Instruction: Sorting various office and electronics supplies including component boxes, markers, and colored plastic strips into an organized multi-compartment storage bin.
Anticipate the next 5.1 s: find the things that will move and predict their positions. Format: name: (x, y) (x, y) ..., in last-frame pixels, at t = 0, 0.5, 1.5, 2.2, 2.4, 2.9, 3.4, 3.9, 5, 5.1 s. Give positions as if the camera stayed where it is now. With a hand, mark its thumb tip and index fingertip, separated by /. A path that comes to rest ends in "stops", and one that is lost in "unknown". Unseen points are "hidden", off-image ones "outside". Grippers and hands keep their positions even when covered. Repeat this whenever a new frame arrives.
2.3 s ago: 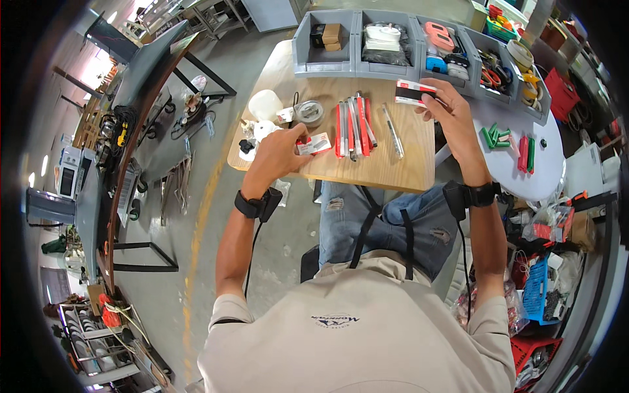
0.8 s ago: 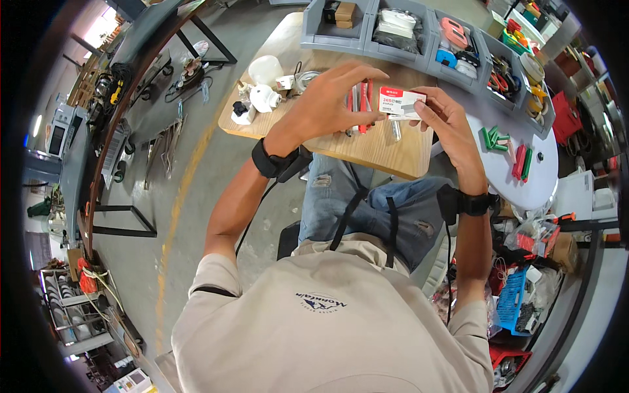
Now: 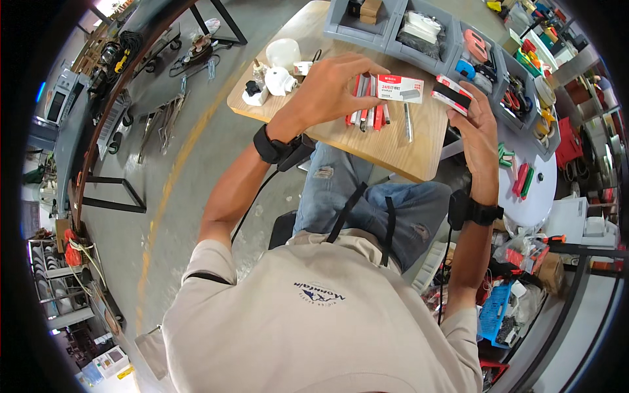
red and white staple box: (399, 88) (401, 95) (406, 104) (402, 108) (410, 110) (427, 118) (403, 112) (397, 112) (370, 11) (375, 12)
red and white box with black band: (452, 95) (437, 97) (437, 104) (421, 113) (423, 115) (437, 121) (413, 114) (408, 113) (371, 5) (376, 7)
left hand: (378, 99)/(384, 75) (379, 107)/(389, 81) (384, 117)/(399, 88) (393, 122)/(407, 92) (407, 128)/(417, 94) (419, 137)/(435, 101) (404, 132)/(419, 94) (393, 124)/(395, 89) (367, 11)/(359, 10) (371, 12)/(361, 11)
right hand: (448, 111)/(458, 85) (439, 114)/(447, 85) (437, 121)/(444, 93) (421, 133)/(425, 99) (420, 136)/(427, 102) (416, 137)/(426, 104) (409, 136)/(414, 98) (411, 140)/(413, 104) (422, 97)/(419, 90) (420, 99)/(416, 91)

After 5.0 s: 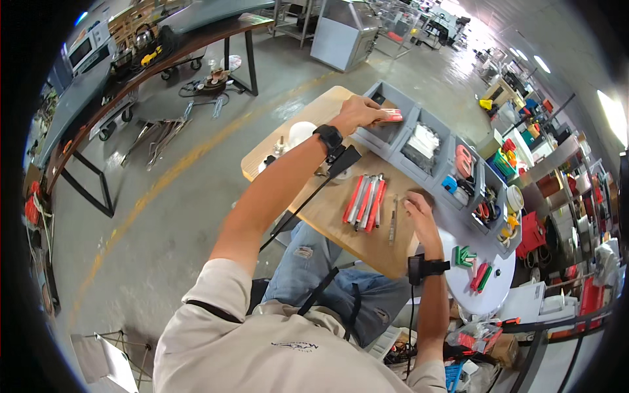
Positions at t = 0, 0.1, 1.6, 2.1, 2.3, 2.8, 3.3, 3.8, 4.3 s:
left hand: (387, 119)/(379, 114) (389, 118)/(380, 114) (387, 134)/(383, 124) (382, 139)/(382, 132) (387, 144)/(394, 131) (392, 131)/(393, 127) (375, 129)/(376, 129) (364, 184)/(365, 180) (366, 198)/(366, 189)
right hand: (408, 203)/(407, 195) (407, 204)/(404, 197) (404, 207)/(401, 201) (403, 206)/(399, 200) (406, 210)/(403, 204) (406, 206)/(403, 199) (400, 201)/(398, 195) (399, 203)/(397, 196) (456, 270)/(451, 262)

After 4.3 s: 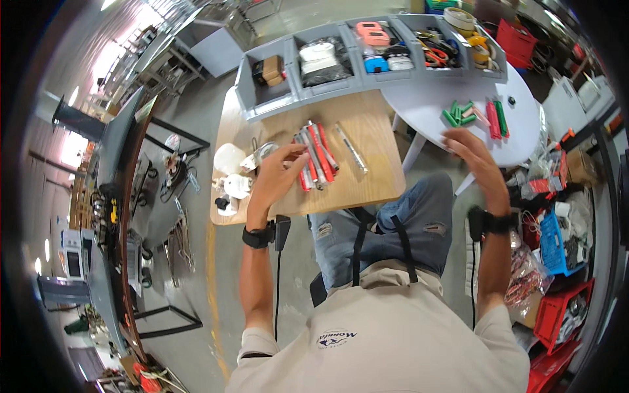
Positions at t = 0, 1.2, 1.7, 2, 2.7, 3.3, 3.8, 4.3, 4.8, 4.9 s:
bunch of red and clear pens: (316, 155) (331, 143) (328, 88) (333, 45) (329, 42) (336, 40) (348, 48) (344, 45) (337, 40) (337, 40)
red marker pen: hidden hidden hidden hidden (326, 28) (344, 32) (352, 36) (360, 29) (364, 25) (365, 24)
left hand: (305, 158)/(304, 149) (341, 154)/(321, 134) (341, 89)/(341, 84) (333, 31)/(339, 34) (329, 26)/(334, 26) (347, 32)/(346, 29) (355, 33)/(362, 36) (347, 28)/(354, 29) (343, 22)/(344, 23) (343, 23)/(344, 23)
right hand: (454, 142)/(445, 137) (455, 171)/(445, 161) (395, 101)/(383, 97) (366, 39)/(344, 49) (368, 24)/(350, 25) (356, 36)/(359, 35) (361, 42)/(365, 45) (366, 29)/(365, 34) (367, 25)/(363, 27) (366, 24)/(362, 26)

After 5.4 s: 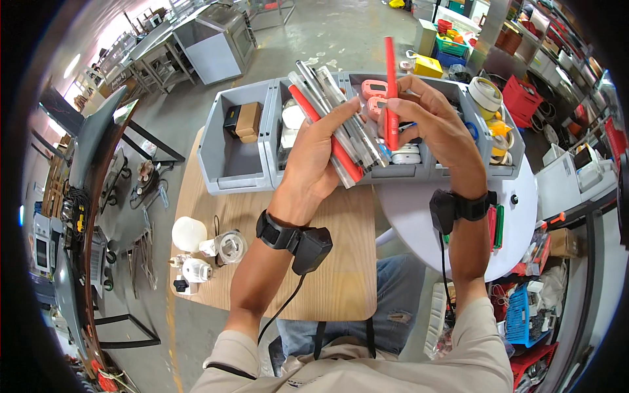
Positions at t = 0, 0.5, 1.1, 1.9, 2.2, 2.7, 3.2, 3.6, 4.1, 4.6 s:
bunch of red and clear pens: (336, 121) (318, 117) (333, 118) (334, 121) (328, 120) (339, 124) (335, 122) (341, 122) (341, 125) (346, 125)
red marker pen: (391, 93) (402, 86) (366, 101) (380, 98) (400, 89) (388, 102) (398, 91) (389, 98) stops
left hand: (355, 100)/(354, 94) (330, 92)/(328, 87) (351, 99)/(357, 97) (349, 107)/(356, 106) (346, 103)/(349, 101) (356, 110)/(369, 110) (357, 107)/(356, 100) (361, 109)/(358, 96) (357, 107)/(363, 106) (358, 105)/(361, 105)
right hand: (393, 99)/(382, 96) (401, 85)/(390, 83) (364, 120)/(368, 121) (377, 119)/(373, 121) (391, 96)/(378, 98) (360, 121)/(363, 128) (391, 96)/(373, 96) (364, 121)/(361, 116) (368, 116)/(364, 115) (362, 121)/(361, 117)

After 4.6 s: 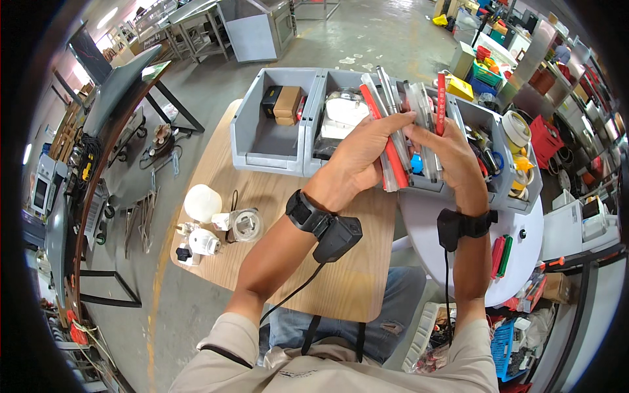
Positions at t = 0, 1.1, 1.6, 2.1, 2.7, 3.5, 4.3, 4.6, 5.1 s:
red marker pen: (440, 113) (436, 114) (437, 113) (433, 116) (443, 112) (419, 119) (451, 111) (443, 117) (456, 113)
left hand: (410, 112)/(411, 113) (409, 111)/(416, 117) (407, 108)/(419, 116) (403, 113)/(412, 117) (380, 102)/(395, 106) (388, 114)/(402, 116) (387, 96)/(400, 97) (403, 110)/(419, 113) (392, 95)/(410, 98)
right hand: (409, 128)/(407, 124) (404, 126)/(399, 119) (407, 131)/(405, 129) (399, 132)/(397, 120) (411, 126)/(406, 115) (394, 136)/(401, 142) (416, 122)/(412, 116) (408, 139)/(406, 127) (419, 122)/(411, 114)

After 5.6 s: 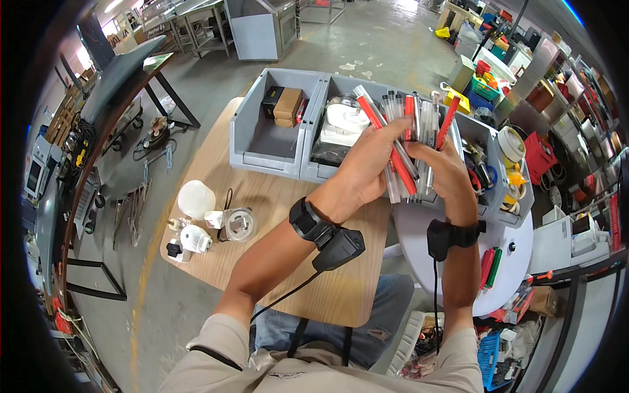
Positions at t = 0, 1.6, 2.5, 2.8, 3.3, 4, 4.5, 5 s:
bunch of red and clear pens: (401, 143) (403, 145) (405, 143) (406, 144) (405, 148) (404, 146) (409, 153) (407, 156)
left hand: (405, 117)/(422, 125) (404, 114)/(426, 124) (414, 116)/(420, 114) (421, 121)/(423, 111) (410, 108)/(426, 123) (378, 82)/(411, 104) (402, 97)/(420, 136) (391, 118)/(399, 121)
right hand: (406, 146)/(405, 128) (405, 148)/(396, 140) (415, 135)/(407, 125) (414, 135)/(410, 121) (401, 150)/(397, 125) (399, 149)/(401, 119) (393, 168)/(389, 141) (397, 164)/(387, 139)

